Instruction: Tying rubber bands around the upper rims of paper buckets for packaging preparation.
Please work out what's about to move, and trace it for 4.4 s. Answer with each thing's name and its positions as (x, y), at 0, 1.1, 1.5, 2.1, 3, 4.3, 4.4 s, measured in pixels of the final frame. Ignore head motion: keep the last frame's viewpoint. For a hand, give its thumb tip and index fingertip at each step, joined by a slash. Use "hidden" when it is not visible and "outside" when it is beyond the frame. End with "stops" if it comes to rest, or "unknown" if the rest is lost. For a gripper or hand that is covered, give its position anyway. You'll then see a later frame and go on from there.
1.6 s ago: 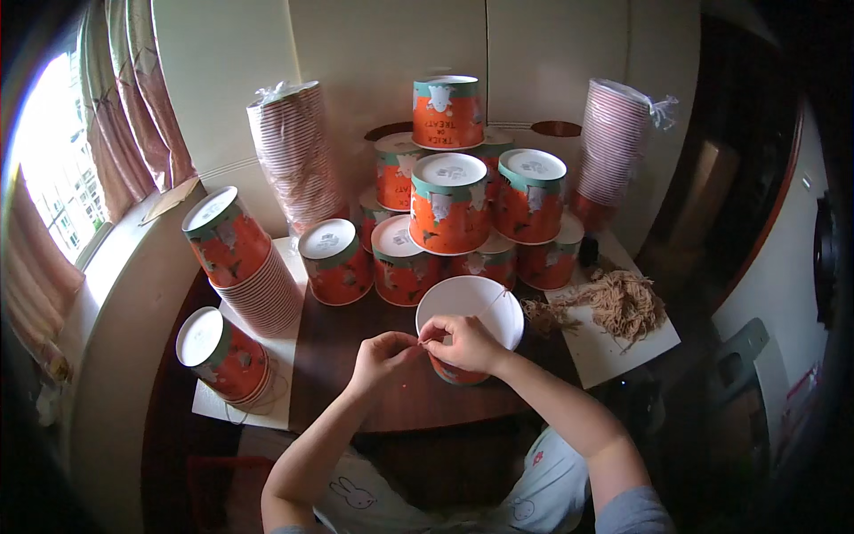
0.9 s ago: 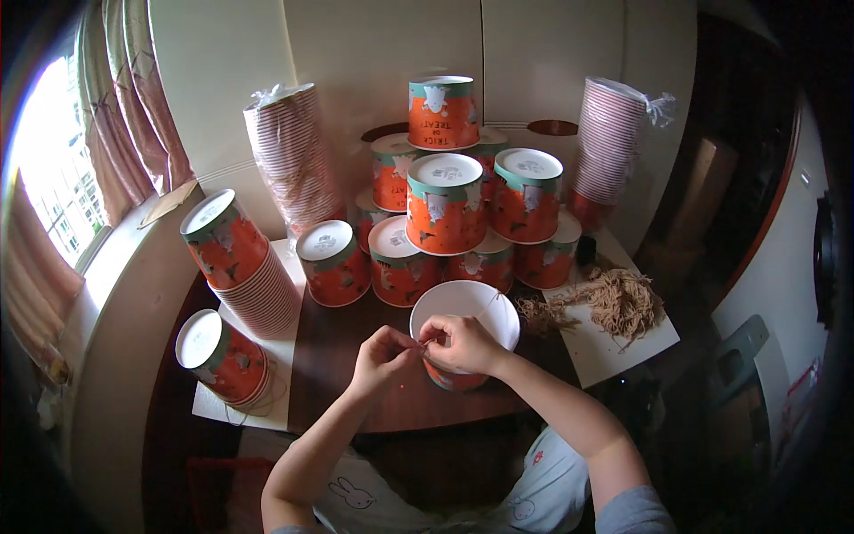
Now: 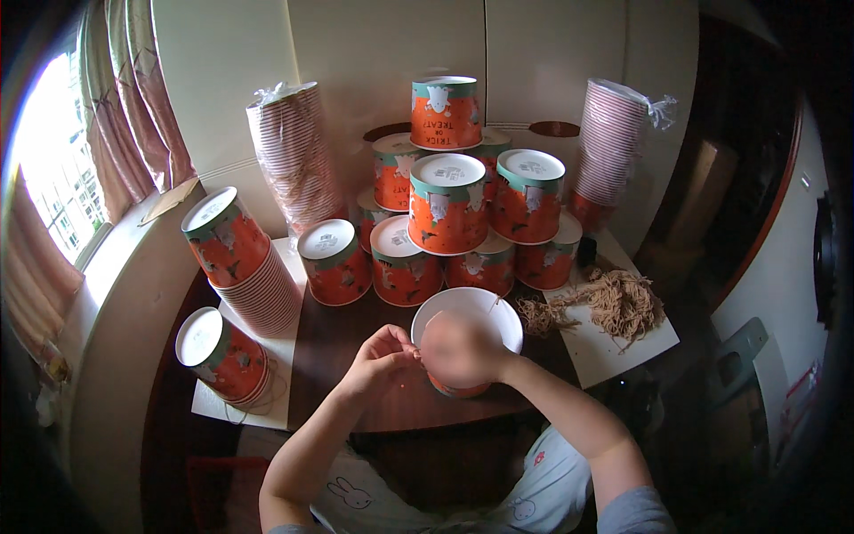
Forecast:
left hand: (409, 353)/(405, 343) (411, 361)/(413, 345) (428, 364)/(428, 359) (399, 349)/(395, 338) (415, 355)/(415, 355) (405, 346)/(404, 345) (405, 345)/(404, 344)
right hand: (429, 363)/(431, 352) (435, 340)/(434, 340) (436, 340)/(434, 341) (432, 354)/(427, 349) (431, 350)/(428, 346) (419, 354)/(421, 343) (420, 354)/(421, 343)

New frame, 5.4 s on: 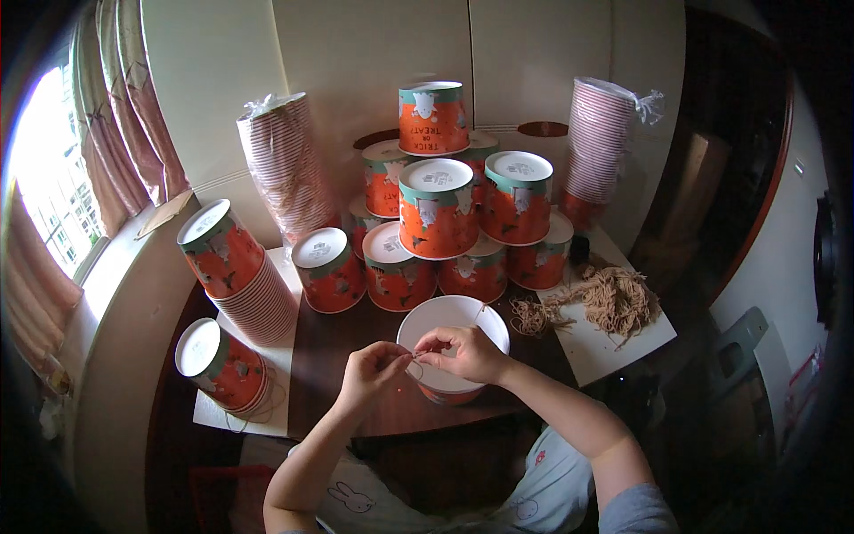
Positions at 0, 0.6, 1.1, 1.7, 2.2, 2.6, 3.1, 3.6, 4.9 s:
piece of brown twine: (415, 360) (417, 359) (421, 361) (418, 354) (437, 324) (440, 323) (447, 322) (413, 364) (410, 366)
left hand: (406, 357)/(406, 354) (409, 358)/(409, 355) (408, 364)/(411, 358) (412, 364)/(407, 359) (411, 366)/(403, 366) (410, 371)/(406, 369) (409, 384)/(409, 372) (408, 370)/(408, 370) (393, 351)/(383, 346)
right hand: (423, 360)/(419, 350) (426, 352)/(425, 349) (429, 348)/(430, 345) (419, 346)/(417, 327) (460, 285)/(466, 275) (467, 279)/(473, 272) (464, 290)/(464, 281) (421, 366)/(415, 353) (426, 367)/(424, 360)

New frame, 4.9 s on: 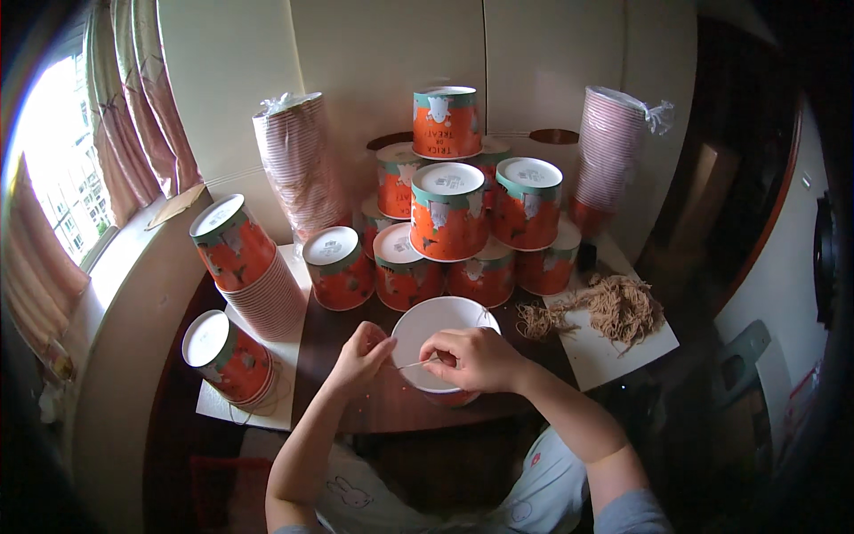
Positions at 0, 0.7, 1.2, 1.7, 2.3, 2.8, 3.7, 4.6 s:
orange Halloween paper bucket: (446, 350) (189, 288) (211, 325) (215, 338) (223, 350) stops
orange Halloween paper bucket: (447, 212) (447, 212) (447, 212) (447, 212) (447, 212) (447, 212) (447, 212) (450, 342)
left hand: (400, 349)/(389, 344) (192, 350)/(185, 354) (195, 366)/(195, 366) (195, 363)/(177, 353) (218, 347)/(212, 342) (288, 319)/(280, 310) (486, 304)/(489, 288) (389, 337)/(405, 339)
right hand: (431, 365)/(430, 358) (311, 432)/(292, 422) (282, 419)/(264, 404) (329, 451)/(316, 440) (427, 433)/(411, 419) (429, 440)/(414, 425) (495, 347)/(495, 334) (520, 306)/(521, 306)

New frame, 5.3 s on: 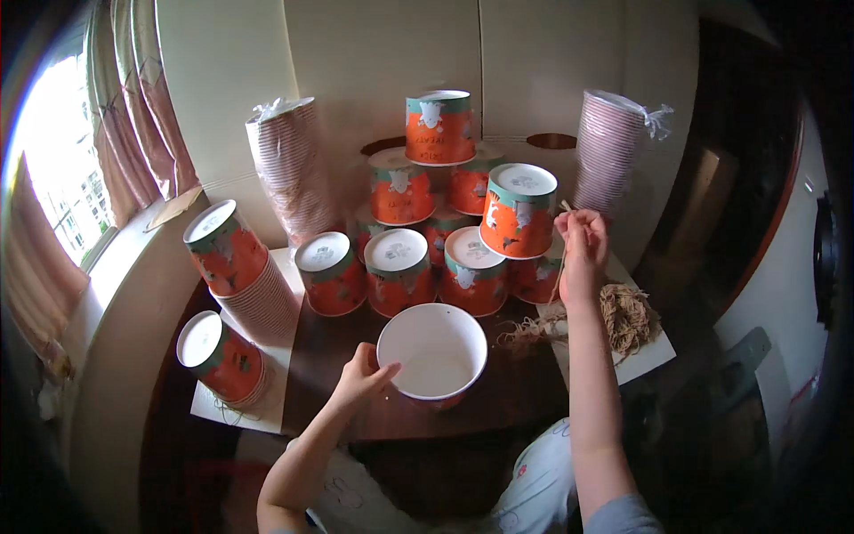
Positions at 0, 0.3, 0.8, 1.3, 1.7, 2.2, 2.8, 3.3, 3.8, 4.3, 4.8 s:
piece of brown twine: (560, 267) (501, 325) (478, 359) (475, 358) (473, 359) (470, 361) (471, 361) (470, 361) (398, 387) (373, 387) (382, 354)
left hand: (395, 362)/(384, 357) (386, 338)/(383, 335) (370, 368)/(375, 365) (392, 370)/(394, 377) (385, 376)/(377, 372) (371, 384)/(373, 377) (378, 390)/(377, 381) (381, 392)/(378, 384) (370, 391)/(371, 384) (338, 355)/(340, 361) (384, 374)/(386, 371)
right hand: (573, 214)/(571, 217) (433, 333)/(434, 327) (397, 369)/(396, 364) (396, 366)/(396, 363) (392, 372)/(392, 367) (395, 380)/(394, 375) (395, 384)/(396, 381) (392, 384)/(392, 380) (401, 386)/(393, 375) (418, 361)/(411, 351) (402, 349)/(389, 353)

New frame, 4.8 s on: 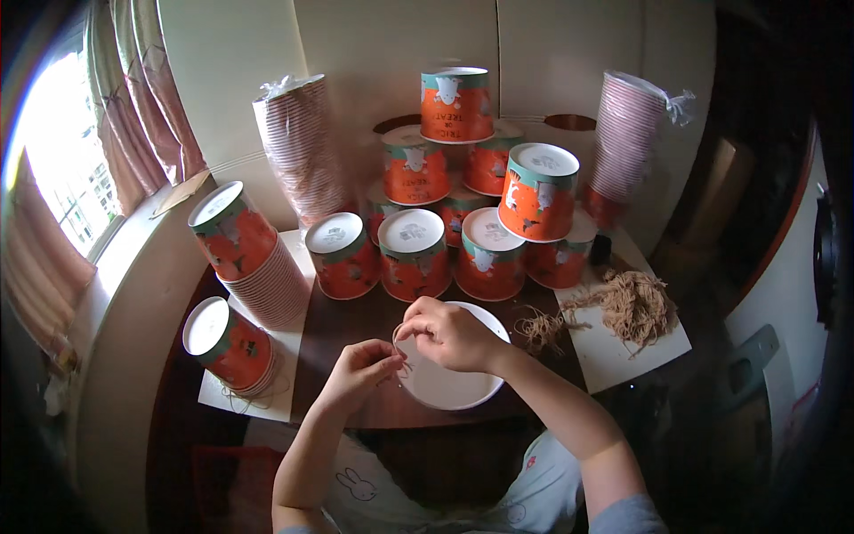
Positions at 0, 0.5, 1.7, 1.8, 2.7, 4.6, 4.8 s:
piece of brown twine: (398, 340) (404, 356) (399, 371) (399, 370) (398, 364) stops
left hand: (399, 362)/(401, 358) (392, 355)/(390, 358) (391, 380)/(390, 372) (388, 377)/(389, 369) (393, 371)/(392, 365) (388, 356)/(391, 358) (388, 355)/(390, 359)
right hand: (419, 336)/(405, 340) (415, 357)/(420, 353) (401, 366)/(403, 349) (401, 366)/(404, 351) (403, 362)/(405, 352) (406, 359)/(405, 360) (407, 359)/(406, 361)

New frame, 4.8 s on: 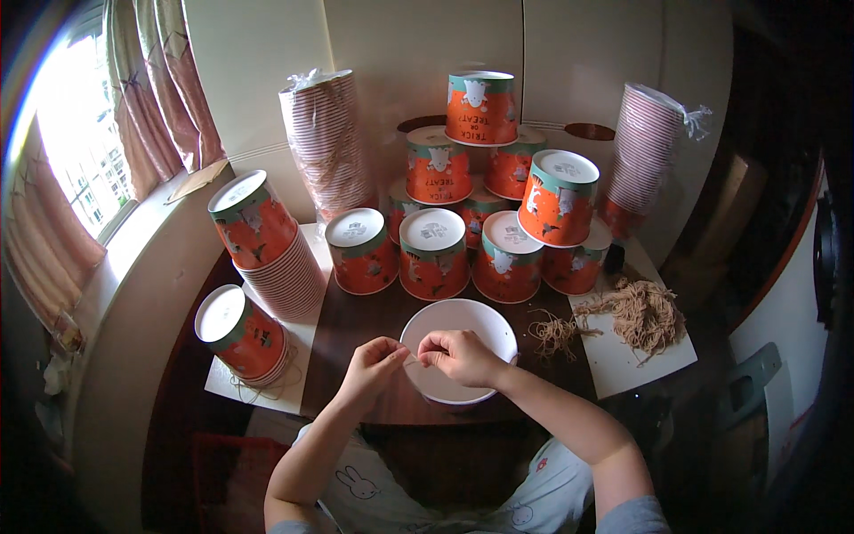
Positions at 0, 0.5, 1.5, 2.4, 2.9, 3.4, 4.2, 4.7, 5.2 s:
orange Halloween paper bucket: (459, 351) (465, 347) (473, 352) (466, 342) (465, 344) (492, 361) (500, 362) stops
piece of brown twine: (414, 358) (412, 350) (418, 344) (447, 339) (565, 338) (489, 308) (466, 349) (450, 338) (450, 342)
left hand: (406, 350)/(407, 355) (407, 360)/(406, 351) (409, 376)/(411, 368) (420, 373)/(424, 364) (445, 366)/(441, 339) (457, 379)/(440, 333) (448, 347)/(442, 341) (443, 345)/(442, 337) (435, 346)/(441, 339)
right hand: (425, 355)/(423, 357) (419, 348)/(419, 345) (427, 313)/(427, 300) (485, 301)/(476, 283) (631, 233)/(605, 208) (504, 273)/(482, 259) (486, 325)/(488, 318) (458, 339)/(454, 334) (459, 340)/(459, 341)

